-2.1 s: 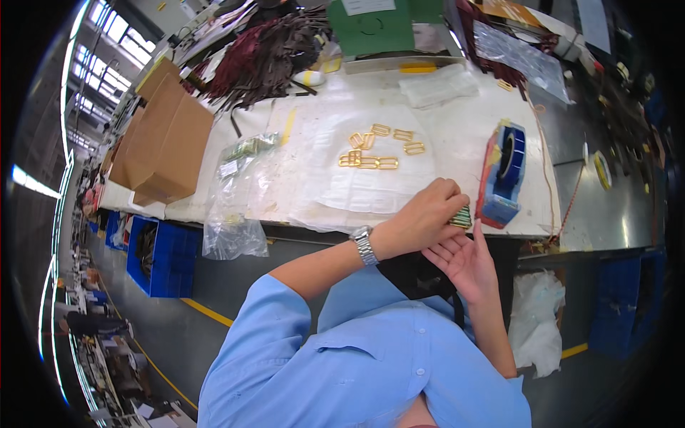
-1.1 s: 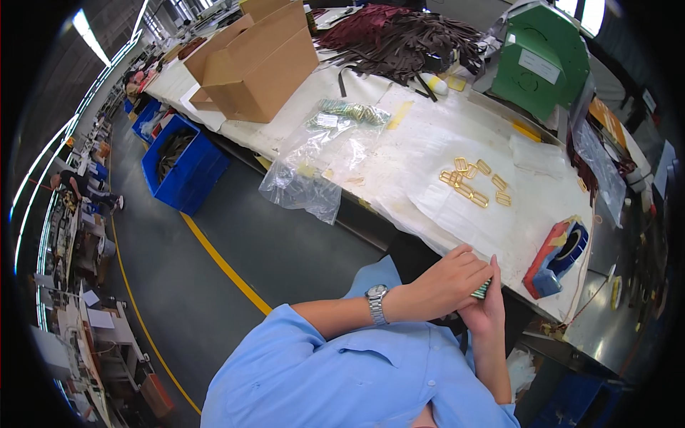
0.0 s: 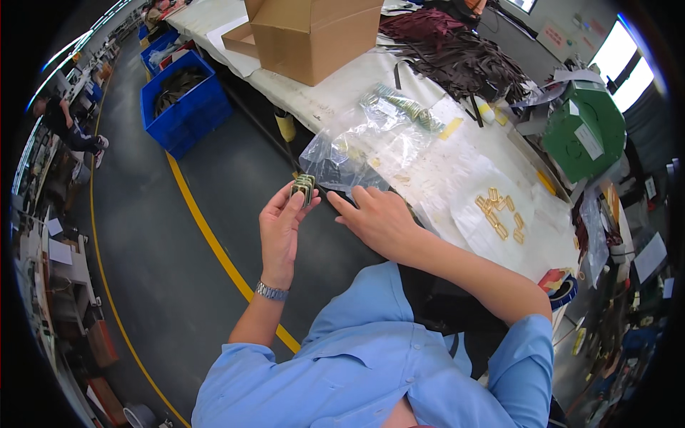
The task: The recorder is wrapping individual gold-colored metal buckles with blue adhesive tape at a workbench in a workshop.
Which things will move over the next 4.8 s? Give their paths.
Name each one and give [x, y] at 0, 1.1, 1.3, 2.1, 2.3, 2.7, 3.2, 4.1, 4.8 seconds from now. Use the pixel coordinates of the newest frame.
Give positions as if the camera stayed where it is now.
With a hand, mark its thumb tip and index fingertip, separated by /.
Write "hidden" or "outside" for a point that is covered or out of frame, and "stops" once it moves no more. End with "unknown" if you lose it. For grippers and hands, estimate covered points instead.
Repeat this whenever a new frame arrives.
stack of tape-wrapped buckles: [304, 188] [381, 118] [385, 116] [380, 114] [372, 108] [382, 111] stops
clear plastic bag of buckles: [366, 141] [380, 135] [383, 135] [383, 140] [374, 138] [387, 138] stops
left hand: [300, 193]/[303, 179] [398, 133]/[390, 120] [397, 134]/[386, 126] [395, 127]/[385, 117] [389, 121]/[378, 110] [393, 121]/[381, 107] [392, 122]/[381, 108] [391, 124]/[381, 115] [393, 118]/[381, 121]
right hand: [337, 219]/[336, 197] [381, 191]/[378, 176] [380, 193]/[380, 184] [390, 201]/[383, 173] [380, 200]/[375, 174] [378, 201]/[374, 180] [376, 202]/[366, 168] [372, 194]/[367, 160] [369, 199]/[367, 169]

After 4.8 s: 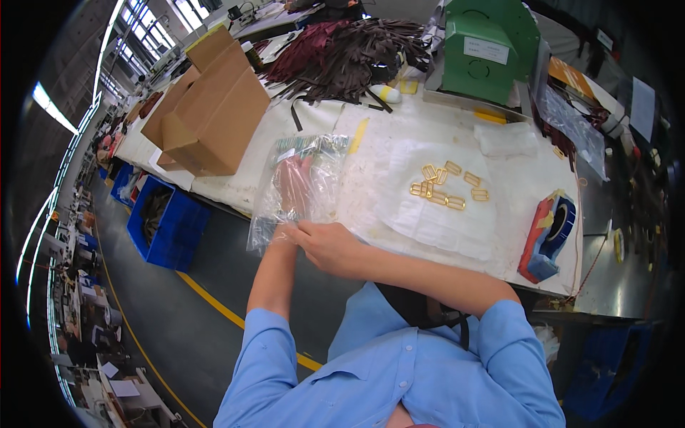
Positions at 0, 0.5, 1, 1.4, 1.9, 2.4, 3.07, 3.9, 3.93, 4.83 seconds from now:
gold metal buckle: [479, 195] [479, 195] [479, 195] [479, 195] [479, 195] [479, 195] [472, 188] [561, 231] [563, 231] [529, 281]
strip of blue tape: hidden hidden hidden hidden hidden hidden hidden [543, 252] [545, 253] [502, 300]
left hand: [309, 157]/[303, 165] [311, 170]/[303, 176] [312, 165]/[303, 163] [309, 158]/[301, 166] [289, 243]/[288, 235] [418, 268]/[427, 263] [469, 187]/[468, 185] [559, 229]/[560, 228] [560, 228]/[560, 227] [531, 276]/[525, 277]
right hand: [307, 249]/[289, 228] [307, 251]/[290, 230] [304, 250]/[284, 228] [307, 249]/[285, 226] [307, 259]/[303, 249] [438, 321]/[438, 318] [565, 273]/[555, 269] [546, 248]/[541, 252] [547, 250]/[543, 254] [490, 323]/[487, 323]

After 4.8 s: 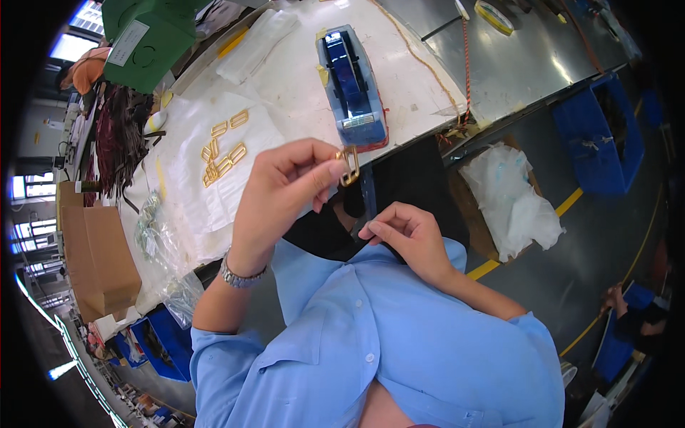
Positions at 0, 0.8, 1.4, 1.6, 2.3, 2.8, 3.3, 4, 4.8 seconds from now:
gold metal buckle: [348, 166] [369, 219] [368, 208] [368, 207] [367, 208] [366, 209] [370, 201] [371, 190] [362, 169]
strip of blue tape: [368, 193] [364, 180] [365, 178] [365, 177] [363, 173] [365, 175] [369, 168] [369, 166] [362, 145]
left hand: [339, 161]/[341, 165] [365, 214]/[365, 223] [366, 205]/[366, 211] [368, 205]/[367, 204] [363, 199]/[368, 203] [360, 195]/[365, 207] [366, 183]/[368, 202] [368, 206]/[368, 197] [362, 158]/[352, 176]
right hand: [374, 228]/[373, 229] [377, 234]/[366, 220] [368, 220]/[364, 217] [370, 221]/[365, 215] [383, 232]/[362, 221] [368, 230]/[368, 200] [363, 220]/[364, 177] [367, 201]/[364, 183] [359, 189]/[357, 143]

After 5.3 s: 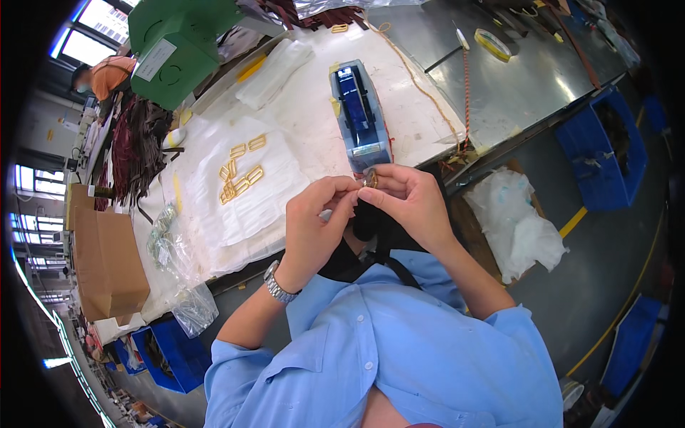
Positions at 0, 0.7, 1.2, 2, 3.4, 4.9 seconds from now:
gold metal buckle: [370, 180] [373, 181] [395, 230] [322, 184] hidden [323, 163]
strip of blue tape: hidden hidden hidden hidden [372, 186] [378, 218]
left hand: [354, 195]/[355, 188] [373, 189]/[379, 183] [383, 236]/[388, 236] [318, 200]/[312, 181] [353, 107]/[347, 79] [250, 172]/[250, 171]
right hand: [365, 193]/[363, 172] [372, 177]/[370, 185] [389, 248]/[389, 236] [378, 231]/[379, 191] [371, 215]/[372, 216] [382, 257]/[374, 254]

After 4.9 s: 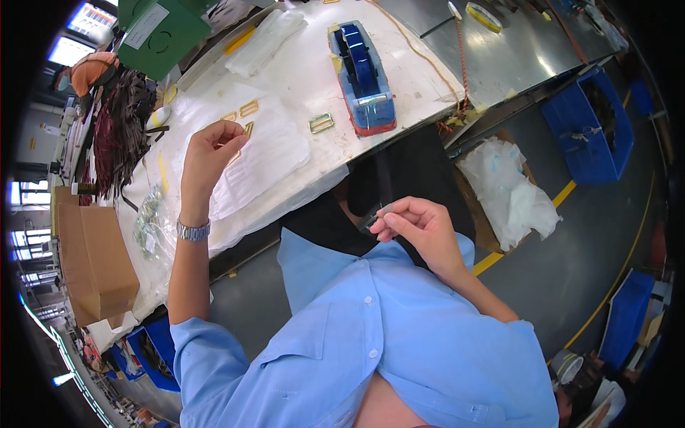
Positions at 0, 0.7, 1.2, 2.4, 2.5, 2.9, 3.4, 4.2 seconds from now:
gold metal buckle: [247, 132] [383, 204] [382, 205] [383, 202] [382, 199] [384, 186] [384, 180] [371, 161]
strip of blue tape: [383, 177] [378, 161] [380, 168] [379, 163] [378, 156] [381, 154] [379, 150] [371, 132]
left hand: [243, 138]/[242, 138] [378, 208]/[382, 207] [378, 208]/[383, 205] [376, 196]/[384, 202] [375, 192]/[382, 200] [377, 179]/[384, 191] [381, 189]/[381, 182] [368, 145]/[367, 157]
right hand: [390, 217]/[380, 214] [390, 218]/[378, 209] [392, 219]/[380, 208] [386, 216]/[394, 169] [383, 214]/[384, 166] [378, 207]/[376, 174] [386, 185]/[374, 172] [373, 176]/[365, 134]

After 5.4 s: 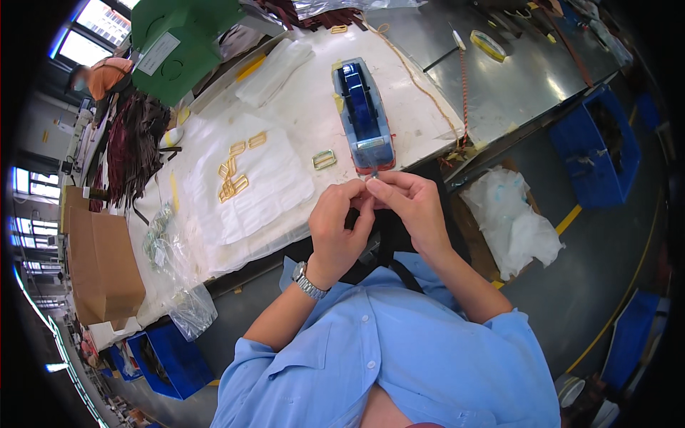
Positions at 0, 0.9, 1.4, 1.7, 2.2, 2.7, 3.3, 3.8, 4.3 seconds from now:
gold metal buckle: [370, 182] [370, 162] [381, 217] [370, 236] [323, 155] hidden hidden [324, 157] [324, 157]
gold metal buckle: [240, 184] [240, 184] [240, 184] [240, 184] [240, 184] [240, 184] [240, 184] [241, 184] [246, 167]
strip of blue tape: hidden hidden hidden hidden hidden [369, 138] [392, 197] [393, 202] [385, 203]
left hand: [370, 196]/[368, 186] [372, 167]/[375, 173] [372, 226]/[372, 218] [361, 244]/[368, 220] [322, 164]/[313, 150] [350, 134]/[359, 109] [366, 102]/[359, 66] [237, 178]/[235, 177] [244, 175]/[244, 172]
right hand: [372, 182]/[364, 179] [375, 180]/[367, 166] [382, 233]/[380, 204] [377, 249]/[369, 227] [391, 220]/[388, 191] [372, 133]/[376, 135] [395, 226]/[396, 228] [399, 231]/[395, 234] [392, 235]/[386, 233]

